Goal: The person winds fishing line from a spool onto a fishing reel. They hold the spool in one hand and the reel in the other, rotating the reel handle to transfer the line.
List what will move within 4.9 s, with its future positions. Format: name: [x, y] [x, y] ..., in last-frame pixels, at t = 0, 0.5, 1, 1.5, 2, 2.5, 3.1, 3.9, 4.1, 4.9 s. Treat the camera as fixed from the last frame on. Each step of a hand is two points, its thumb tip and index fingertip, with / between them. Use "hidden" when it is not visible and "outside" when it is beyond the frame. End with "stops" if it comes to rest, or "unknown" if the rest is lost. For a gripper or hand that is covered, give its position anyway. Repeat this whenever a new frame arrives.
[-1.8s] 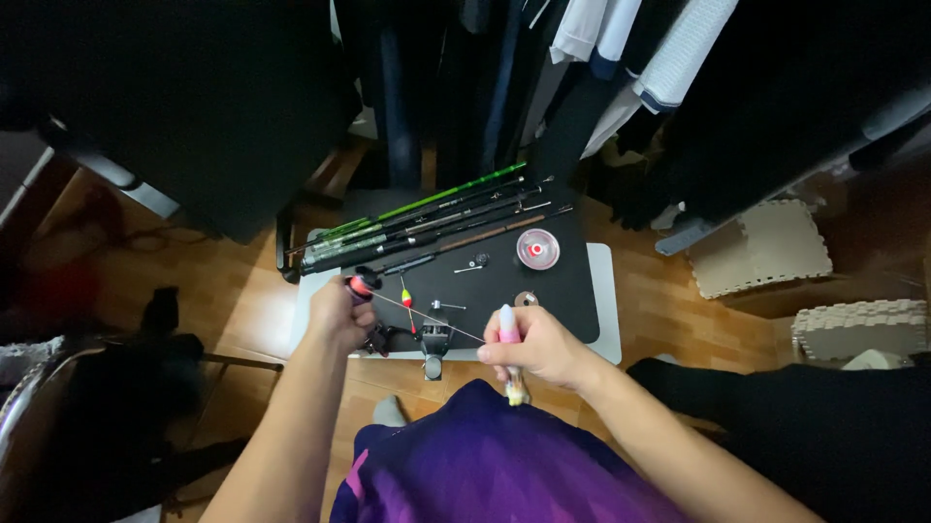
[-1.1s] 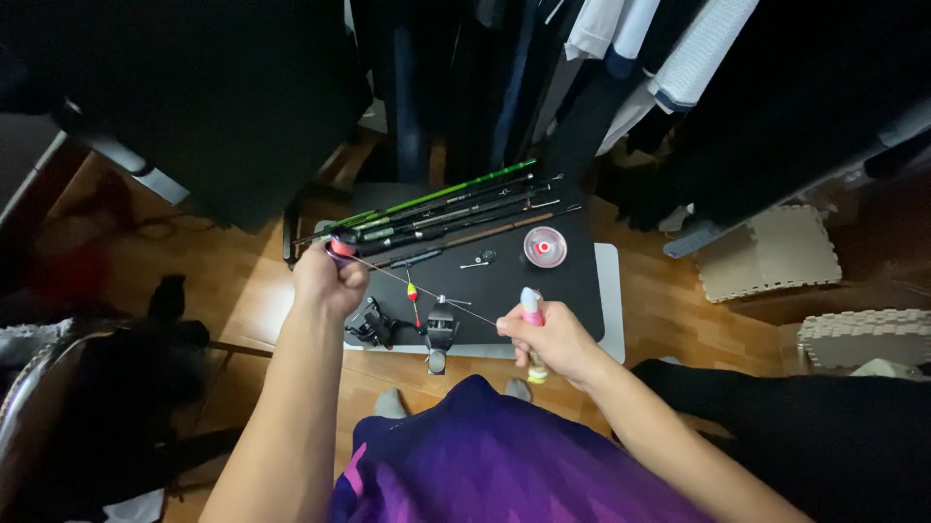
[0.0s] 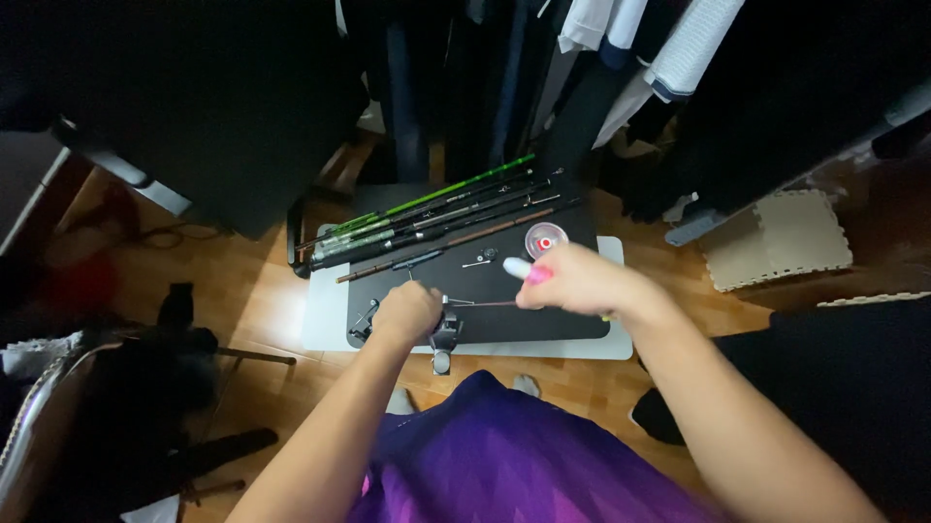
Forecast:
black and purple reel spool with red line: [439, 320] [452, 256] [471, 324] [464, 298] [461, 353] [419, 343] [385, 339] [405, 251] [371, 219] [422, 329]
white and yellow stick wound with pink line: [556, 285] [508, 341] [522, 291] [504, 322] [516, 323] [540, 294] [566, 301] [516, 366] [510, 368] [592, 254]
left hand: [436, 291]/[424, 303] [446, 236]/[441, 253] [474, 287]/[470, 308] [460, 270]/[470, 281] [466, 311]/[460, 322] [419, 308]/[408, 325] [371, 321]/[360, 326] [380, 237]/[401, 247] [358, 218]/[363, 222] [433, 301]/[432, 322]
right hand: [521, 297]/[535, 299] [475, 351]/[487, 357] [493, 283]/[500, 293] [484, 305]/[484, 313] [480, 320]/[495, 327] [501, 301]/[514, 304] [525, 308]/[552, 319] [474, 365]/[477, 353] [475, 383]/[484, 372] [556, 241]/[564, 250]

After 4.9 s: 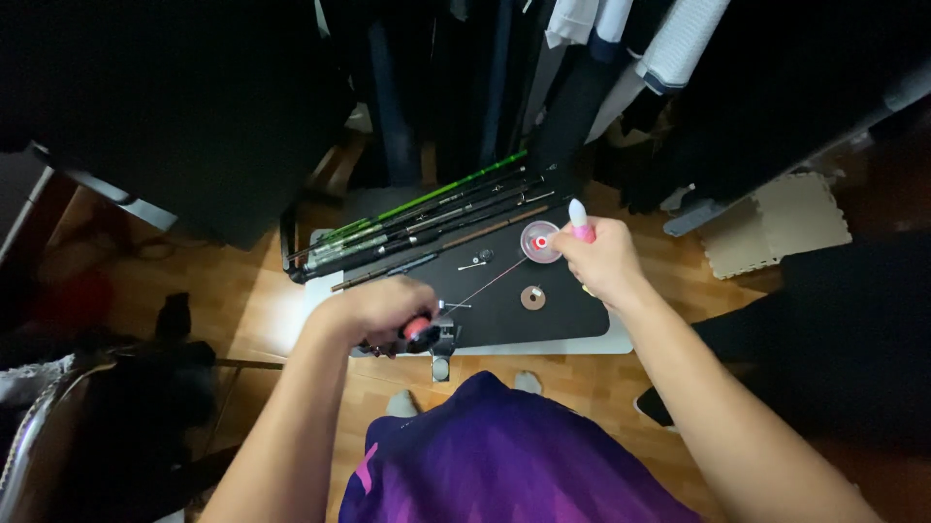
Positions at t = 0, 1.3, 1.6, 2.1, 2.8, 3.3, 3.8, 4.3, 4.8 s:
black and purple reel spool with red line: [419, 333] [431, 282] [451, 313] [424, 294] [353, 297] [319, 297] [361, 289] [322, 249] [392, 296]
white and yellow stick wound with pink line: [586, 248] [526, 282] [512, 281] [483, 336] [566, 298] [622, 276] [549, 359] [584, 340] [634, 284]
left hand: [428, 303]/[429, 324] [429, 252]/[442, 262] [439, 276]/[442, 297] [404, 269]/[418, 288] [334, 282]/[345, 296] [295, 291]/[312, 302] [348, 291]/[356, 286] [325, 242]/[320, 251] [417, 270]/[416, 288]
right hand: [550, 238]/[558, 246] [493, 280]/[499, 287] [476, 281]/[490, 288] [455, 349]/[455, 329] [527, 317]/[537, 307] [571, 278]/[575, 278] [497, 385]/[502, 384] [543, 356]/[549, 358] [602, 270]/[611, 274]

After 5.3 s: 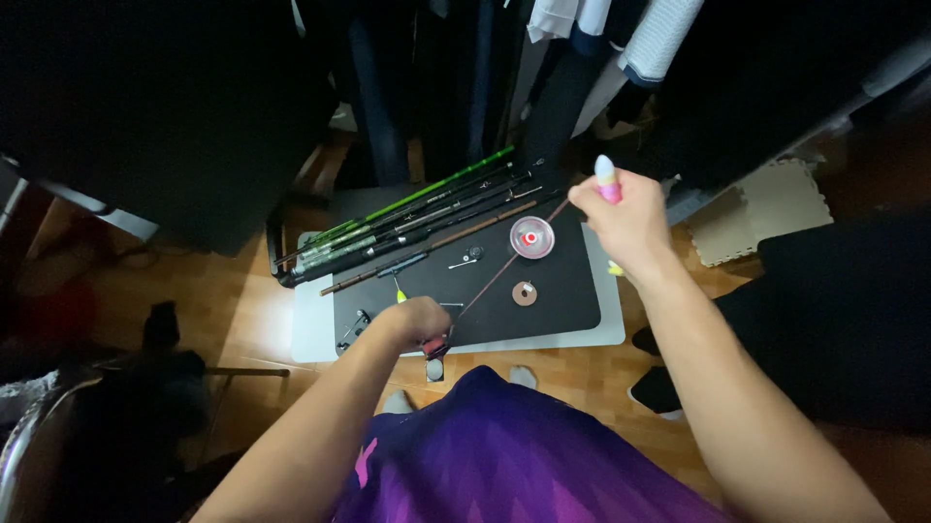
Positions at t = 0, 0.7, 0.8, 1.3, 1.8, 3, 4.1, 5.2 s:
black and purple reel spool with red line: [435, 344] [413, 237] [401, 226] [405, 220] [438, 247] [441, 277] [449, 329] [441, 275]
white and yellow stick wound with pink line: [611, 211] [506, 373] [505, 365] [530, 327] [548, 260] [493, 309] [486, 309] [481, 325]
left hand: [424, 339]/[426, 337] [401, 232]/[406, 236] [393, 219]/[401, 226] [396, 203]/[399, 221] [432, 229]/[424, 245] [427, 255]/[438, 275] [447, 293]/[444, 324] [427, 262]/[438, 275]
right hand: [575, 193]/[580, 199] [464, 394]/[480, 393] [468, 389]/[481, 390] [497, 328]/[501, 332] [511, 248]/[514, 253] [451, 315]/[464, 321] [457, 315]/[472, 318] [447, 316]/[455, 324]

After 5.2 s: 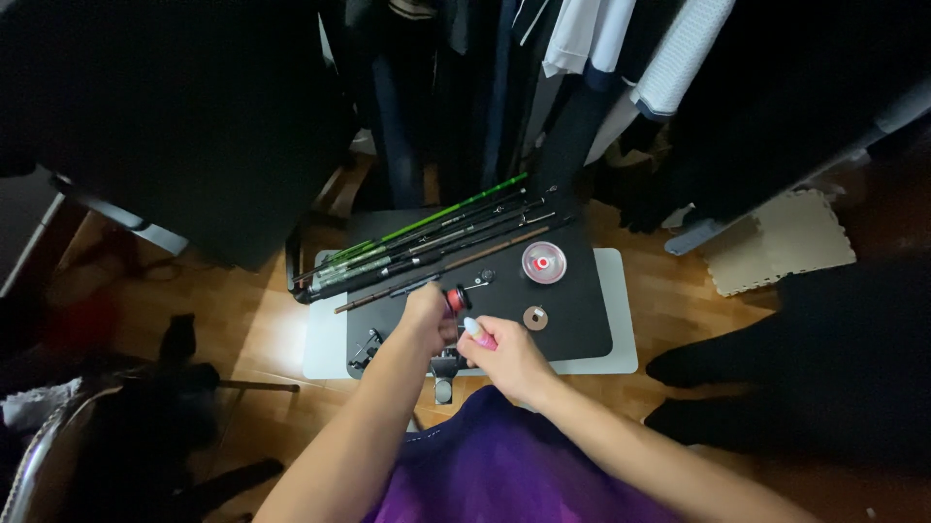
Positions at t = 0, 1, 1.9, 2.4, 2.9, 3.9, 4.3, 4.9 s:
black and purple reel spool with red line: [455, 299] [464, 346] [437, 286] [461, 269] [474, 320] [459, 291] [424, 252] [468, 299]
white and yellow stick wound with pink line: [495, 350] [514, 346] [524, 336] [517, 352] [531, 327] [489, 360] [512, 332] [535, 343]
left hand: [442, 286]/[452, 299] [465, 317]/[454, 328] [417, 269]/[425, 281] [453, 252]/[454, 265] [480, 291]/[473, 319] [441, 276]/[451, 292] [413, 236]/[420, 245] [473, 273]/[466, 291]
right hand: [461, 341]/[468, 348] [478, 346]/[489, 343] [489, 312]/[489, 322] [479, 331]/[477, 336] [497, 303]/[509, 318] [459, 371]/[463, 363] [470, 324]/[474, 308] [506, 319]/[512, 330]

